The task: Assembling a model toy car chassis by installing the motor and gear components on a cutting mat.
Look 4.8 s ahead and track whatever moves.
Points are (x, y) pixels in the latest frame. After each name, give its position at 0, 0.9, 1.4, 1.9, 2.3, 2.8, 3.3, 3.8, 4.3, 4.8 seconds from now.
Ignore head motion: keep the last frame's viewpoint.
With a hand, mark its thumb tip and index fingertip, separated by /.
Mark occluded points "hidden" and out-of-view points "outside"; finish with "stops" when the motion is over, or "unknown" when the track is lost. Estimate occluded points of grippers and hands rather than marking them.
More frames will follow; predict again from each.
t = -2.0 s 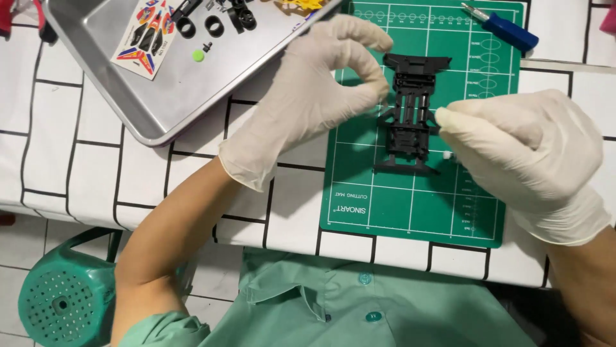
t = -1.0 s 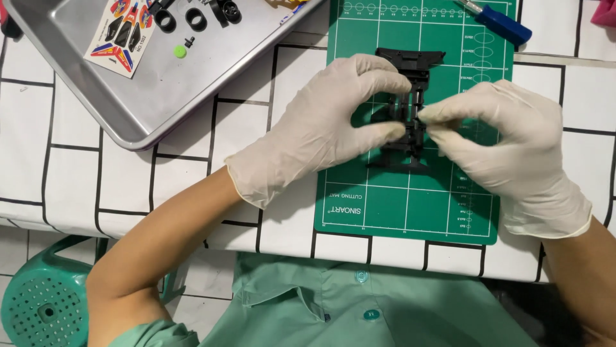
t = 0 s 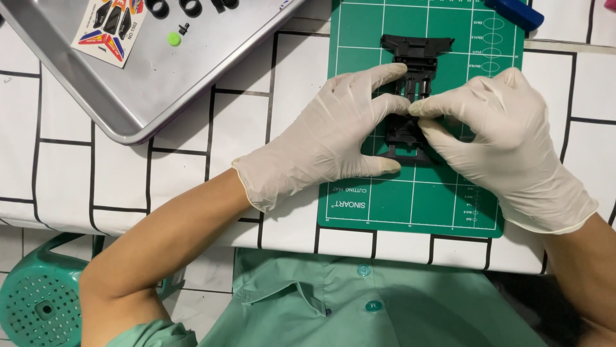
right hand: (427, 104)/(419, 104) (413, 105)/(417, 112) (411, 115)/(404, 100) (430, 107)/(417, 97) (434, 106)/(417, 99) (423, 126)/(401, 124) (427, 127)/(408, 121) (425, 123)/(406, 120) (416, 125)/(400, 119) (422, 124)/(404, 123)

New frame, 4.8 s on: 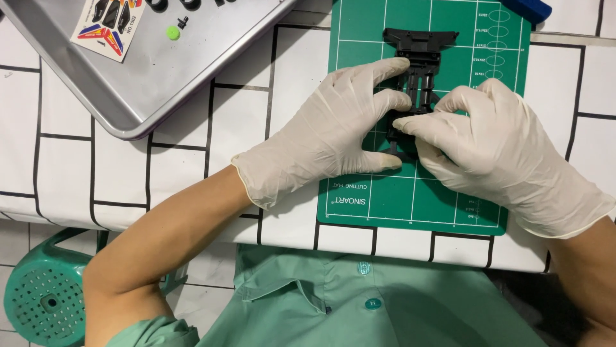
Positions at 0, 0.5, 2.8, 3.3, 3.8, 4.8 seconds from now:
bent metal battery terminal: hidden hidden hidden hidden (281, 9) (426, 92)
right hand: (425, 119)/(406, 118) (419, 120)/(406, 121) (500, 82)/(467, 66) (507, 80)/(469, 59) (513, 75)/(477, 56) (437, 84)/(454, 64)

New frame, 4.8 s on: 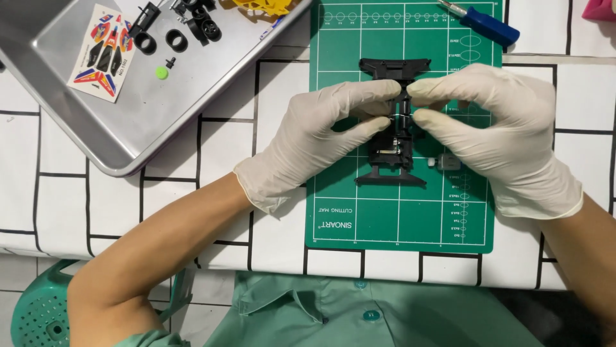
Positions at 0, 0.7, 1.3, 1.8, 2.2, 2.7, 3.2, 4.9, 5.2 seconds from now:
black toy car chassis: (394, 121) (394, 122) (399, 135) stops
L-shaped metal contact strip: (390, 150) (390, 151) (395, 164) stops
left hand: (388, 125)/(392, 85) (394, 123)/(384, 40) (389, 140)/(386, 67) (393, 149)/(386, 72) (393, 149)/(387, 76) (393, 149)/(389, 104) (392, 148)/(390, 101) (392, 131)/(386, 92) (376, 103)/(375, 72)
right hand: (410, 107)/(423, 89) (413, 89)/(416, 91) (407, 87)/(399, 89) (401, 94)/(390, 94) (410, 94)/(396, 86) (413, 93)/(404, 87) (412, 92)/(401, 82) (450, 81)/(433, 70) (466, 76)/(446, 60)

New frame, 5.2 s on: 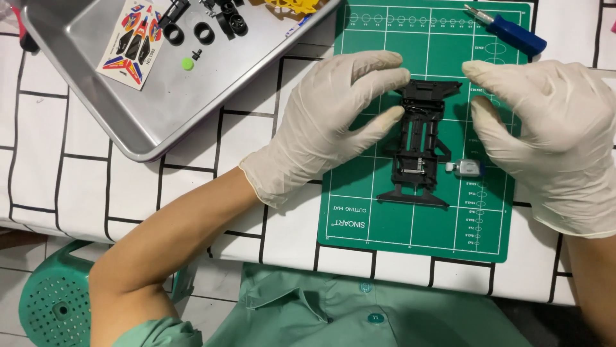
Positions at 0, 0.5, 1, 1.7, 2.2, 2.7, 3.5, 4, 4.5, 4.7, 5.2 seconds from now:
small metal contact clip: hidden hidden hidden hidden hidden hidden hidden (430, 138) (430, 137) (429, 136) (409, 156)
right hand: (491, 83)/(473, 65) (487, 85)/(480, 60) (489, 86)/(479, 61) (489, 87)/(480, 60) (493, 85)/(482, 58) (472, 93)/(470, 88) (421, 126)/(432, 113) (421, 127)/(449, 109) (437, 117)/(441, 102) (439, 121)/(435, 99) (424, 153)/(416, 106)

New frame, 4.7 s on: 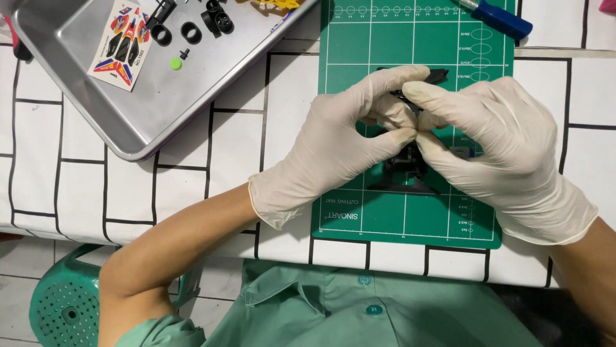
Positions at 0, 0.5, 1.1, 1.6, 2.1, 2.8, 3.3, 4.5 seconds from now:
small metal contact clip: (417, 125) (398, 147) (394, 147) (391, 149) (391, 147) stops
left hand: (407, 132)/(423, 72) (396, 182)/(405, 53) (383, 221)/(401, 68) (382, 219)/(400, 65) (382, 218)/(398, 66) (383, 217)/(397, 65) stops
right hand: (425, 109)/(417, 86) (413, 142)/(401, 95) (409, 146)/(397, 98) (417, 134)/(384, 109) (413, 136)/(383, 110) (402, 147)/(389, 98) (410, 143)/(391, 94) (419, 157)/(396, 126)

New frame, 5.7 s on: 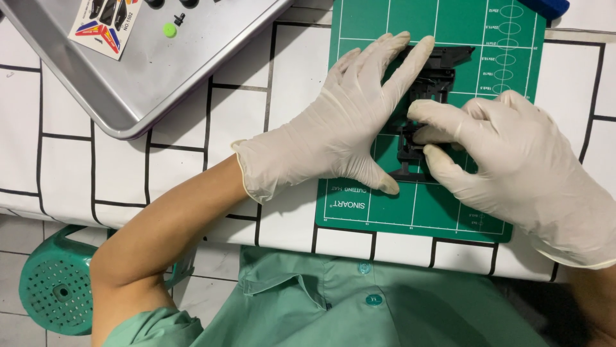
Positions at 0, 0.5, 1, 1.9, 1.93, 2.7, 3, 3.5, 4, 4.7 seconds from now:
right hand: (440, 144)/(419, 118) (453, 139)/(433, 116) (436, 146)/(416, 124) (435, 150)/(414, 129) (435, 150)/(414, 129) (435, 146)/(417, 128) (434, 144)/(419, 130) (434, 145)/(419, 131) (429, 150)/(419, 140) (434, 144)/(420, 132)

